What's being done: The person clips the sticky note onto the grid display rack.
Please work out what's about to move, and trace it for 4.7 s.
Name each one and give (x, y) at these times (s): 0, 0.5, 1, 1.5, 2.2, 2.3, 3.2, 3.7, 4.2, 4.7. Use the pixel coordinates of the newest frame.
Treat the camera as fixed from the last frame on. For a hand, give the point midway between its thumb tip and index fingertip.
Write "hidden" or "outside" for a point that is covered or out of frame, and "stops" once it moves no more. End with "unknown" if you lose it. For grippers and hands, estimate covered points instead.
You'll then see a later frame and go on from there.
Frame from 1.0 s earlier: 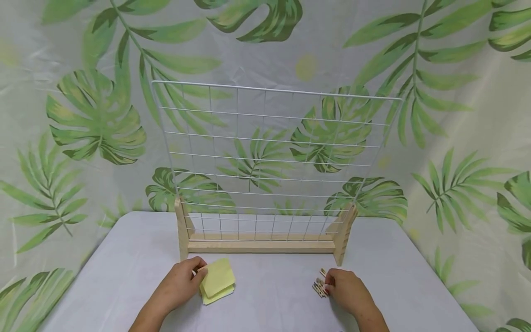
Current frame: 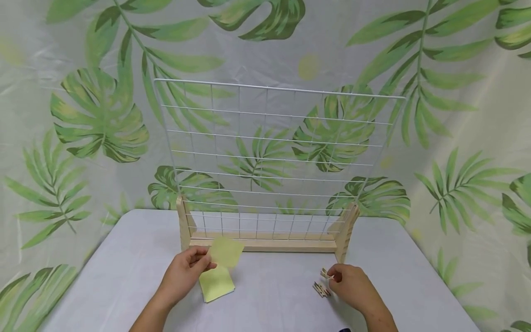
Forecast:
yellow sticky note: (226, 252) (223, 231) (227, 220) stops
small wooden clothespin: hidden hidden hidden (326, 275) (317, 266) (312, 265) (260, 222) (250, 209) (252, 202) (240, 205)
left hand: (216, 253) (214, 236) (219, 228) stops
right hand: (332, 277) (332, 274) (332, 272) (332, 270) (320, 260) (315, 259) (267, 221) (259, 207) (255, 202) (246, 203)

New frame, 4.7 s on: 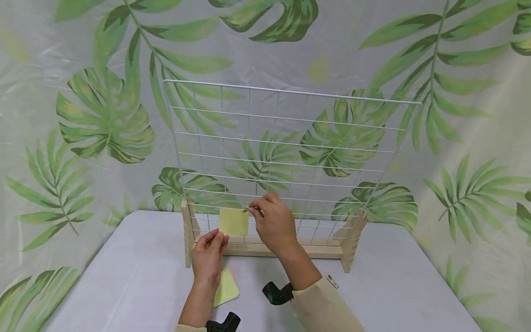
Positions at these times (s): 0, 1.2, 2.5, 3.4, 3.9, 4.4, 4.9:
right hand: (253, 207) (244, 205) (242, 207) (245, 206) (253, 228) (270, 257) (314, 255)

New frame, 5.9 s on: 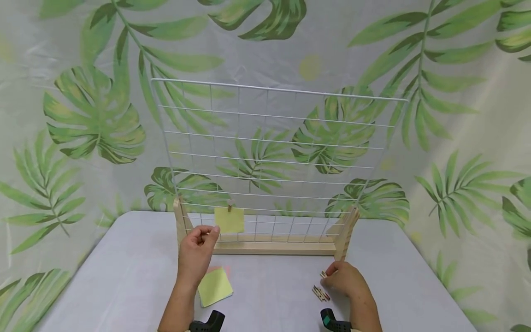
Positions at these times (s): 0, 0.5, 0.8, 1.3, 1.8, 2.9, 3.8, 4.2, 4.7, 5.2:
yellow sticky note: (215, 287) (216, 288) (215, 287) (213, 280) (214, 276) (219, 272) (240, 270) (249, 261) (258, 252) (262, 247)
left hand: (224, 231) (220, 276) (220, 276) (217, 270) (218, 266) (220, 261) (236, 264) (245, 257) (254, 252) (256, 249)

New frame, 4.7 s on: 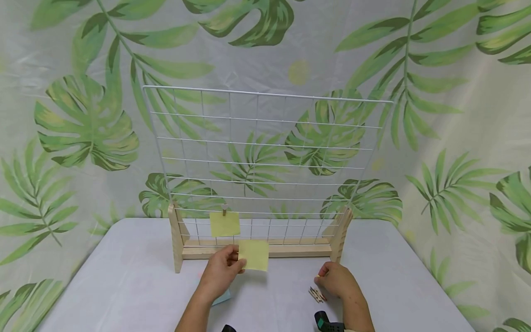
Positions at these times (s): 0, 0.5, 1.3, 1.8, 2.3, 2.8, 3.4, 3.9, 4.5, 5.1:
yellow sticky note: (253, 255) (257, 249) (261, 240) stops
small wooden clothespin with yellow decoration: hidden hidden (314, 279) (312, 271) (280, 260) (274, 255) (267, 245) (266, 228) (262, 226) (261, 225)
left hand: (249, 255) (252, 252) (254, 246) stops
right hand: (320, 277) (321, 278) (318, 278) (314, 262) (285, 254) (279, 251) (272, 243) (270, 227) (265, 223) (266, 222)

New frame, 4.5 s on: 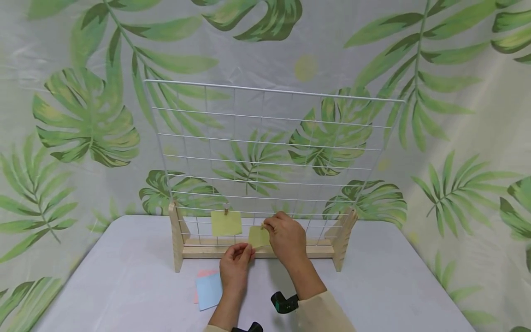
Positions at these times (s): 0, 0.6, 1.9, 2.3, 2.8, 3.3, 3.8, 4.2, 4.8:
blue sticky note: (210, 291) (210, 291) (210, 291) (210, 291) (214, 291) (216, 291) (222, 287) (227, 285) (237, 271)
left hand: (255, 244) (254, 245) (255, 251) (261, 255) (217, 281) (211, 277) (217, 270) (223, 268) (229, 260)
right hand: (268, 224) (268, 223) (293, 262) (321, 281) (319, 294) (318, 293) (323, 290) stops

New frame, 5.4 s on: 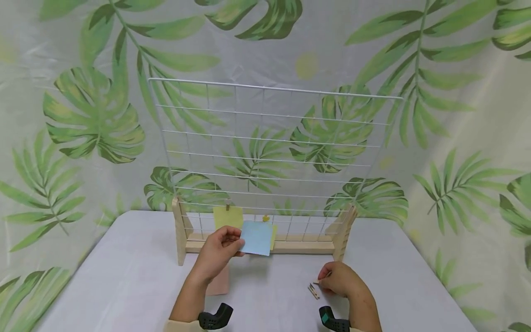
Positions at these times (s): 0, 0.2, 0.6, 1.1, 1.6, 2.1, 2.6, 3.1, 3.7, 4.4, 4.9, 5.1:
blue sticky note: (256, 238) (259, 229) (264, 214) (264, 206) (267, 202) (270, 196) (266, 194) stops
small wooden clothespin: (317, 282) (317, 282) (318, 281) (317, 282) (317, 279) (318, 280) (319, 276) (313, 265) (308, 254) (297, 243) (287, 211) (283, 196)
left hand: (248, 237) (251, 232) (256, 219) (256, 215) (257, 210) (260, 207) (256, 205) stops
right hand: (324, 281) (323, 279) (324, 277) (323, 281) (324, 280) (324, 279) (323, 271) (317, 257) (312, 247) (303, 239) (294, 209) (288, 195)

